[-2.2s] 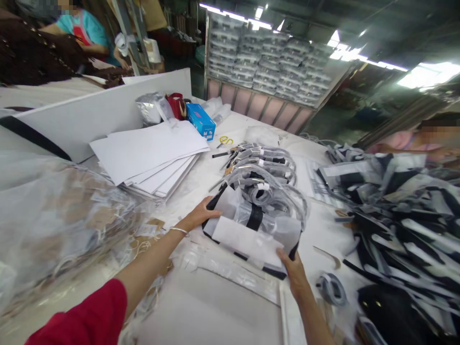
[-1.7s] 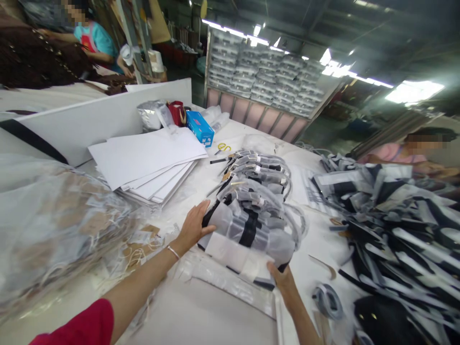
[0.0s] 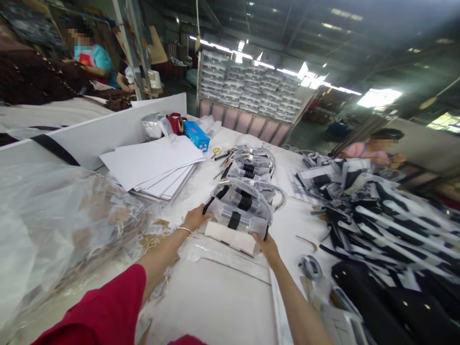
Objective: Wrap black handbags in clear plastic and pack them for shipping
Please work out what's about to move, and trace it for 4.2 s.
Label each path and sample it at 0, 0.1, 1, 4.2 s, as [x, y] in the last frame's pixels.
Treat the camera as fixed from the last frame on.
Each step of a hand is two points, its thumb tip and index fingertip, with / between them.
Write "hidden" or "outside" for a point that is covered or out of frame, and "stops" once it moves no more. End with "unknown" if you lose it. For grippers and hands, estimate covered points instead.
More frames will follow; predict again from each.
left hand: [210, 214]/[205, 210] [211, 214]/[204, 210] [199, 295]/[208, 272] outside
right hand: [255, 233]/[258, 228] [256, 232]/[258, 229] outside outside

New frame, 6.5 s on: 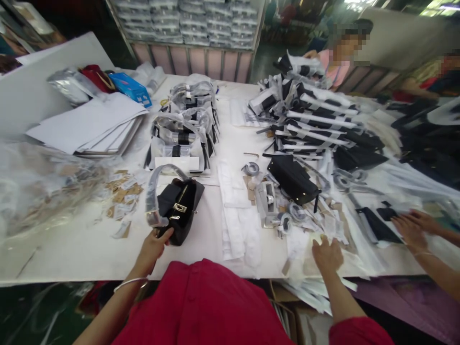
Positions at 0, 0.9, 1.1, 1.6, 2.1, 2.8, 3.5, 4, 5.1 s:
black handbag with plastic-covered handle: [180, 208] [180, 210] [178, 211] [182, 212] [182, 212] [182, 212] [182, 212] [172, 214] [175, 212]
small clear plastic sleeve: hidden [252, 258] [252, 257] [221, 269] [213, 264] [160, 284] [138, 292] [111, 301] [119, 296]
left hand: [174, 228]/[166, 237] [170, 241]/[165, 244] [165, 248]/[160, 247] [213, 257]/[219, 263] [207, 250]/[206, 257] [165, 278]/[164, 275] [134, 286]/[134, 289] [112, 299]/[118, 299] [118, 294]/[124, 296]

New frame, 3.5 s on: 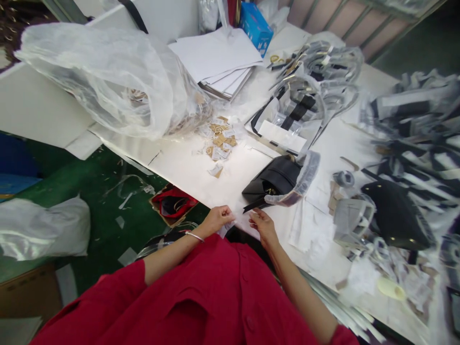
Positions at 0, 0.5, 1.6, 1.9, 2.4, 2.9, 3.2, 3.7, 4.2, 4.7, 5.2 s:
small clear plastic sleeve: [234, 224] [219, 219] [224, 219] [224, 218] [224, 218] [228, 221] [240, 219] [252, 207] [250, 208] [250, 210] [255, 209]
left hand: [235, 218]/[231, 220] [218, 217]/[217, 219] [223, 217]/[223, 220] [222, 217]/[221, 220] [223, 216]/[223, 219] [233, 219]/[232, 219] [245, 217]/[240, 214] [258, 202]/[253, 201] [258, 192]/[256, 195] [256, 202]/[253, 202] [257, 207]/[263, 201]
right hand: [251, 211]/[253, 211] [243, 212]/[246, 214] [244, 211]/[246, 211] [244, 209]/[246, 209] [243, 208]/[245, 209] [244, 210]/[244, 209] [251, 215]/[253, 208] [260, 205]/[259, 205] [262, 203]/[260, 205] [263, 201]/[261, 206] [267, 201]/[263, 204]

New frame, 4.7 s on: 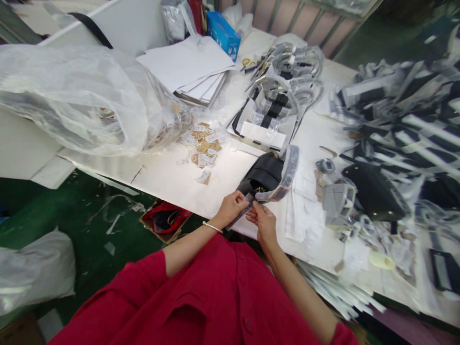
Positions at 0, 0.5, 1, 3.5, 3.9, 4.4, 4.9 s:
black handbag with plastic-covered handle: [264, 176] [261, 177] [261, 180] [272, 182] [263, 181] [260, 180] [264, 182]
left hand: [248, 203]/[244, 204] [249, 209]/[254, 201] [243, 238]/[248, 237] [256, 208]/[255, 213] [251, 210]/[251, 216] [248, 210]/[247, 217] [252, 211]/[252, 220]
right hand: [253, 201]/[253, 206] [257, 201]/[254, 204] [254, 199]/[254, 204] [323, 232]/[322, 239] [262, 215]/[266, 222] [250, 206]/[255, 212] [248, 209]/[250, 212]

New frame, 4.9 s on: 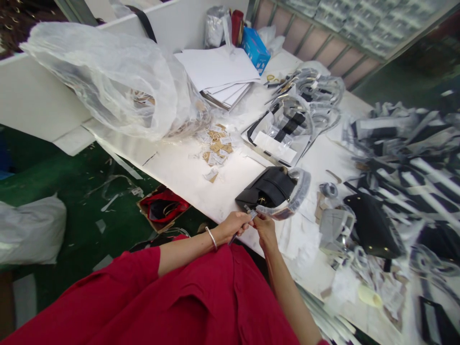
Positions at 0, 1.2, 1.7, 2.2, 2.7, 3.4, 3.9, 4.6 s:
small clear plastic sleeve: [246, 221] [239, 224] [244, 218] [241, 223] [245, 215] [235, 198] hidden hidden
left hand: [253, 216]/[251, 224] [250, 216]/[249, 222] [250, 217]/[247, 225] [219, 226]/[214, 232] [250, 220]/[250, 215] [240, 217]/[247, 198] [254, 192]/[248, 173] [260, 220]/[254, 223]
right hand: [249, 213]/[250, 217] [254, 216]/[253, 218] [252, 210]/[247, 210] [255, 203]/[247, 202] [288, 209]/[284, 210] [285, 181]/[287, 183] [287, 215]/[290, 221] [259, 218]/[255, 223]

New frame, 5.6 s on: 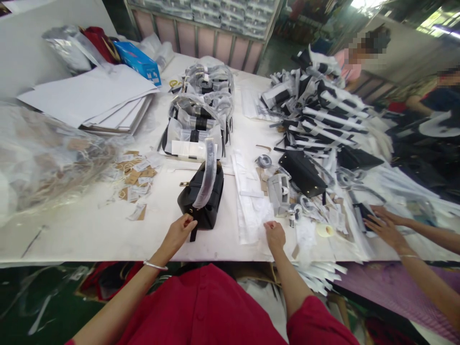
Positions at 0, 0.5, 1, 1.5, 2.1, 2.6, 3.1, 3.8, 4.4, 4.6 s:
black handbag with plastic-covered handle: [203, 195] [204, 198] [204, 198] [204, 198] [204, 198] [203, 196] [193, 201] [195, 202] [199, 199] [199, 199]
small clear plastic sleeve: hidden [271, 239] [203, 264] [178, 267] [172, 270] [171, 262] [168, 266] [169, 268] [184, 259] [189, 241]
left hand: [196, 222]/[191, 226] [200, 261]/[199, 263] [210, 264]/[212, 261] [184, 261]/[181, 257] [176, 259]/[175, 263] [167, 256]/[169, 261] [161, 266]/[167, 264] [168, 266]/[172, 268] [187, 243]/[184, 248] [188, 230]/[186, 235]
right hand: [266, 224]/[266, 226] [271, 230]/[273, 233] [213, 249]/[217, 236] [179, 254]/[188, 256] [186, 244]/[191, 243] [189, 230]/[199, 227] [176, 253]/[184, 249] [179, 250]/[186, 247] [197, 239]/[200, 233] [202, 236]/[205, 233]

